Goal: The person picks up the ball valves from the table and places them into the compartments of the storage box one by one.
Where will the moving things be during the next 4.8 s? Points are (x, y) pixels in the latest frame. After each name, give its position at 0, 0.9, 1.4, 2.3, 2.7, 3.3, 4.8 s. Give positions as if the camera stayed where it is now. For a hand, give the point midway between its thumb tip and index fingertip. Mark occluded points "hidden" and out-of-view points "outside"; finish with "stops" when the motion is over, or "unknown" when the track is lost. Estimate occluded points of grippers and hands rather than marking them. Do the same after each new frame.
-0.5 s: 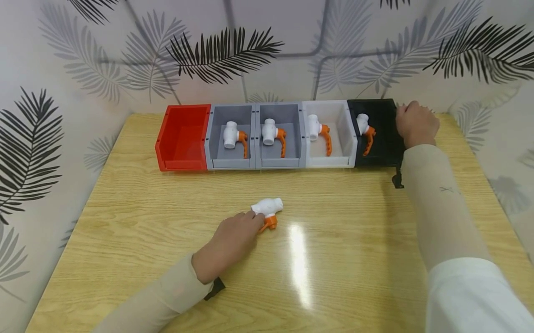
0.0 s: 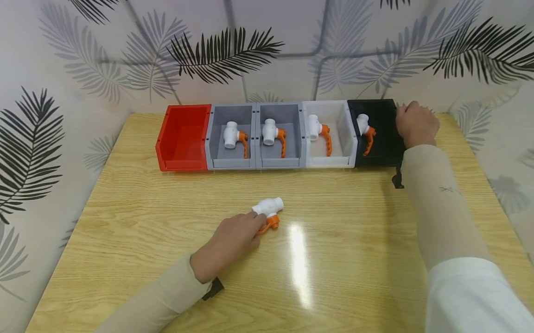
white ball valve with orange handle: (269, 209) (268, 207) (264, 198) (235, 168) (214, 151) (192, 134) (183, 128)
left hand: (260, 227) (263, 228) (259, 219) (238, 197) (221, 182) (203, 161) (200, 146)

